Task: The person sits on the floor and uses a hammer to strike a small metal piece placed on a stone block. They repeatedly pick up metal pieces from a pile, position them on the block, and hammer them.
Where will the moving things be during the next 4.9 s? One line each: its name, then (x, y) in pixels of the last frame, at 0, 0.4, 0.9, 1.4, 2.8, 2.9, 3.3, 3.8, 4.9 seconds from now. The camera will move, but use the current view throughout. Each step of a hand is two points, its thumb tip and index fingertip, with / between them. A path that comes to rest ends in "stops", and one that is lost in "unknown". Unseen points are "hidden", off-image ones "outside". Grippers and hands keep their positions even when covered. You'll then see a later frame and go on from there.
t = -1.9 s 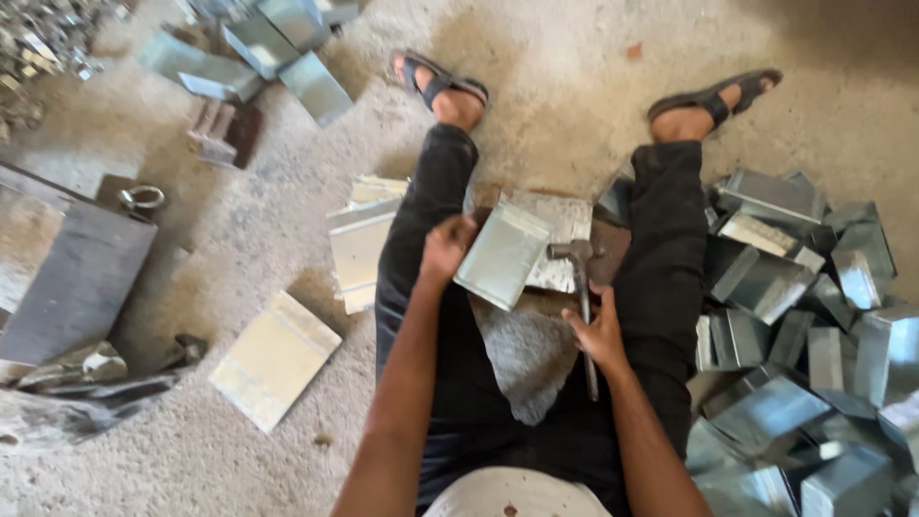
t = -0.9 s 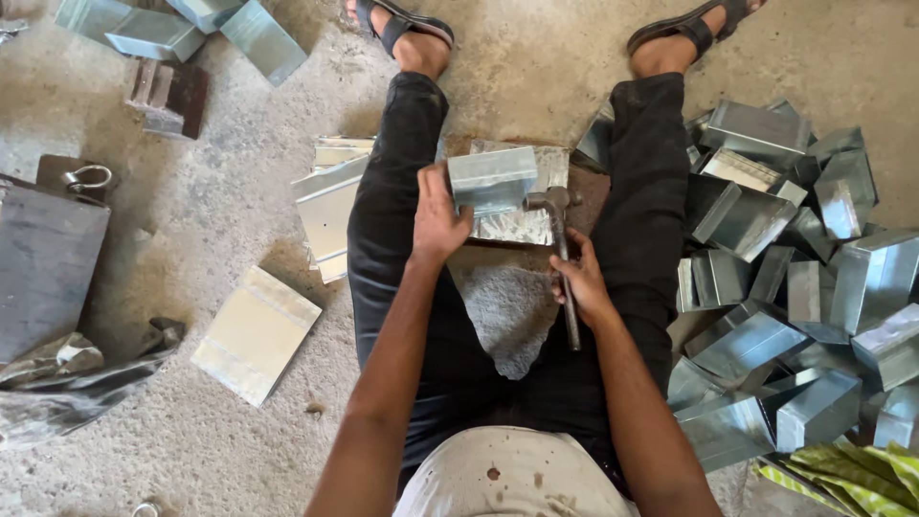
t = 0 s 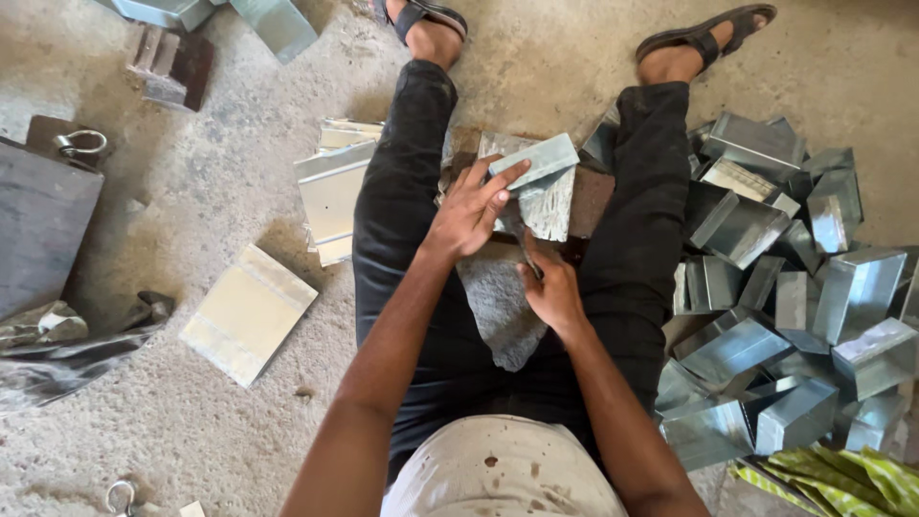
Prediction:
ball-peen hammer: (530, 256) (539, 235) (556, 230) (557, 244) (559, 248) (566, 258) (582, 237) stops
folded sheet-metal box: (533, 168) (530, 166) (529, 169) (503, 164) (299, 52) hidden hidden hidden (241, 27)
folded sheet-metal box: (734, 350) (734, 350) (734, 350) (734, 350) (734, 350) (734, 350) (734, 350) (730, 285) (515, 207)
left hand: (511, 189)/(528, 159) (510, 193)/(525, 162) (499, 198)/(526, 155) (473, 182)/(451, 148) (357, 148)/(347, 128) (328, 137)/(319, 102) (500, 227)/(504, 216) (516, 243)/(521, 238) (478, 219)/(460, 204)
right hand: (521, 261)/(528, 227) (531, 252)/(540, 216) (547, 247)/(561, 220) (539, 263)/(557, 244) (539, 266)/(558, 240) (547, 270)/(568, 246) (704, 276)/(714, 267) (712, 301)/(732, 306) (579, 261)/(614, 221)

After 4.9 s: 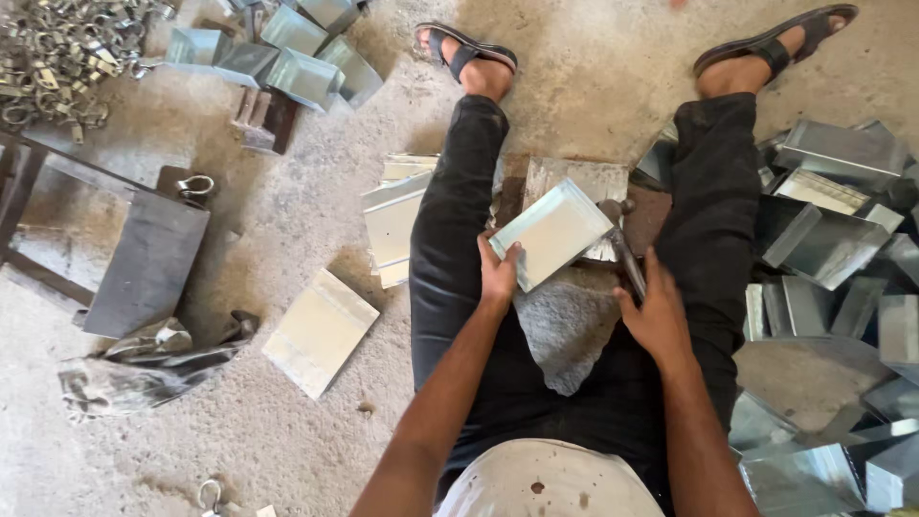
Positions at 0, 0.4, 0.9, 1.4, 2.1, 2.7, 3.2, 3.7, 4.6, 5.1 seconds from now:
ball-peen hammer: (629, 261) (615, 270) (649, 279) (641, 265) (729, 243) (662, 252) (749, 214) (660, 189) (649, 241) (635, 235)
folded sheet-metal box: (550, 234) (553, 232) (546, 240) (546, 240) (536, 230) (533, 234) (558, 203) stops
left hand: (516, 246)/(498, 233) (519, 249)/(501, 223) (556, 220)/(579, 201) (560, 220)/(583, 208) (569, 214)/(567, 214) (573, 211)/(571, 210) (568, 218)/(559, 190) (575, 219)/(565, 195) (576, 214)/(565, 190) (572, 212)/(565, 192)
right hand: (615, 285)/(651, 245) (600, 291)/(603, 275) (639, 297)/(683, 257) (627, 276)/(642, 252) (689, 289)/(734, 253) (644, 272)/(662, 235) (657, 301)/(704, 251) (607, 253)/(628, 207) (616, 283)/(623, 246) (613, 284)/(625, 247)

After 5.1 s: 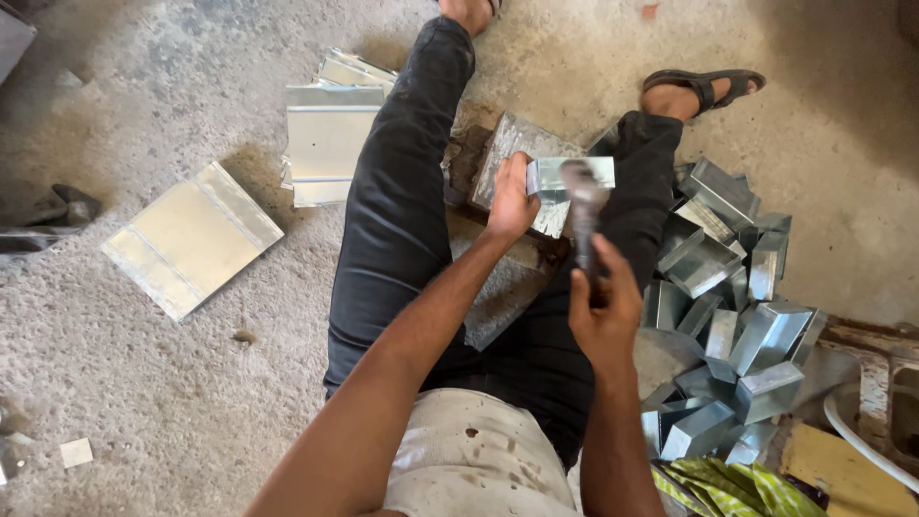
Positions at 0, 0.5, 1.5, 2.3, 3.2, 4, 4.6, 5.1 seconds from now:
ball-peen hammer: (584, 230) (624, 238) (605, 240) (547, 272) (558, 261) (561, 258) (540, 257) (531, 247)
folded sheet-metal box: (570, 178) (574, 179) (516, 197) (502, 163) (563, 187) (571, 187) stops
left hand: (528, 189)/(531, 167) (533, 189)/(537, 163) (540, 178)/(540, 178) (488, 181)/(431, 146) (520, 214)/(552, 183) (517, 218)/(559, 179) (506, 212)/(569, 185) (510, 212)/(569, 183)
right hand: (582, 271)/(609, 240) (608, 278)/(637, 246) (598, 257)/(617, 230) (535, 282)/(559, 256) (549, 260)/(571, 240) (551, 260)/(568, 245) (539, 261)/(552, 243) (532, 251)/(541, 236)

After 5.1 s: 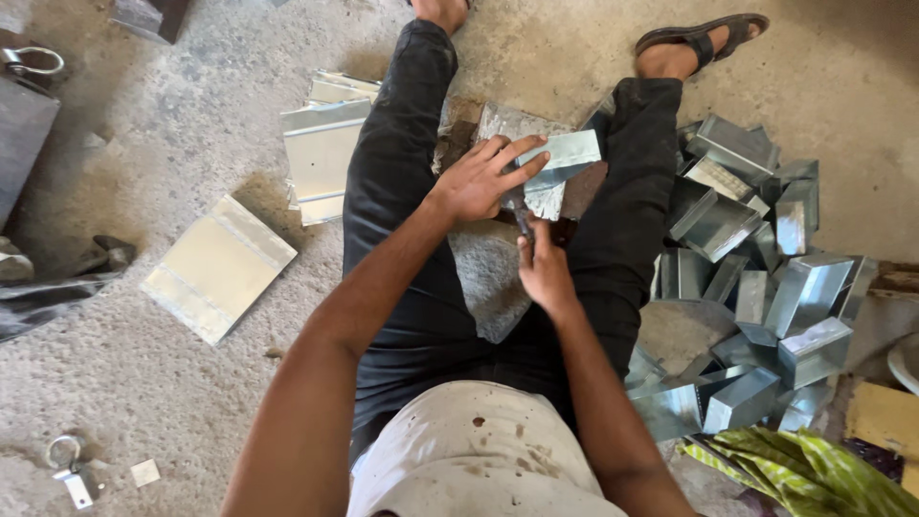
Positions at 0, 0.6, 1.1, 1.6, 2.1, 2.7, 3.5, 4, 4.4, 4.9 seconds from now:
ball-peen hammer: (526, 230) (535, 235) (556, 267) (560, 267) (584, 256) (545, 281) (566, 276) (550, 213) (543, 194) (549, 278)
folded sheet-metal box: (554, 158) (547, 169) (517, 139) (504, 150) (489, 172) (540, 148) (549, 146) (544, 149) (548, 145) (461, 147)
left hand: (497, 198)/(547, 159) (496, 203)/(538, 157) (492, 143)/(490, 105) (524, 205)/(518, 186) (545, 153)/(521, 166) (495, 122)/(508, 138) (500, 139)/(503, 145) (497, 149)/(494, 133) (497, 146)/(503, 150) (505, 165)/(496, 151)
right hand: (526, 233)/(535, 217) (528, 242)/(543, 219) (548, 269)/(564, 249) (545, 267)/(569, 248) (561, 273)/(597, 250) (536, 296)/(556, 259) (558, 288)/(572, 256) (547, 213)/(557, 175) (538, 206)/(546, 166) (538, 279)/(561, 250)

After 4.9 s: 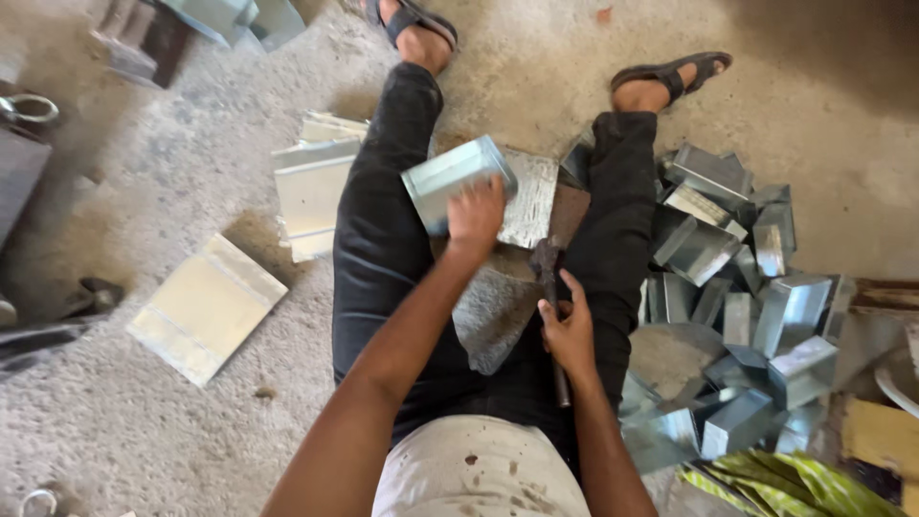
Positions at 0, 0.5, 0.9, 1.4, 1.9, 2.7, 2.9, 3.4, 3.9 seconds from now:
ball-peen hammer: (551, 304) (556, 315) (554, 314) (549, 311) (556, 257) (604, 260) (707, 270) (574, 298) (649, 248)
folded sheet-metal box: (458, 182) (493, 227) (467, 214) (472, 220) (471, 218) (490, 221) stops
left hand: (502, 196)/(492, 184) (521, 231)/(540, 214) (504, 198)/(495, 166) (492, 204)/(514, 186) (493, 202)/(518, 186) (510, 219)/(517, 207) (514, 207)/(516, 205) stops
right hand: (541, 307)/(561, 276) (541, 315)/(563, 288) (539, 316)/(560, 287) (535, 315)/(556, 285) (548, 255)/(567, 225) (590, 287)/(621, 249) (667, 301)/(729, 269) (566, 286)/(583, 259) (630, 283)/(658, 247)

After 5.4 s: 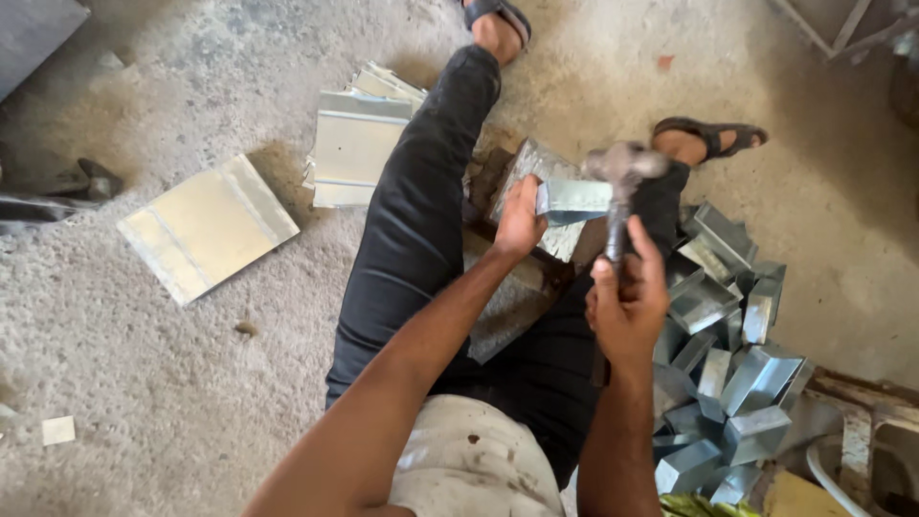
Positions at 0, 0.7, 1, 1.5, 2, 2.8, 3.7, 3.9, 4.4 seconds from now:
ball-peen hammer: (616, 233) (606, 254) (597, 258) (601, 260) (685, 262) (602, 274) (566, 305) (567, 313) (577, 309)
folded sheet-metal box: (574, 200) (575, 210) (575, 209) (574, 209) (512, 218) (512, 223) (520, 195) (513, 216) (510, 224)
left hand: (538, 220)/(539, 191) (538, 221)/(540, 193) (538, 221)/(539, 194) (538, 221)/(542, 193) (544, 207)/(543, 206) (539, 211)/(541, 208) (540, 242)/(530, 229) (549, 227)/(527, 231) (565, 210)/(536, 220)
right hand: (597, 271)/(627, 231) (591, 284)/(618, 244) (586, 279)/(612, 237) (588, 287)/(620, 250) (650, 298)/(698, 270) (593, 279)/(616, 254) (558, 306)/(581, 289) (562, 310)/(579, 293) (565, 320)/(589, 300)

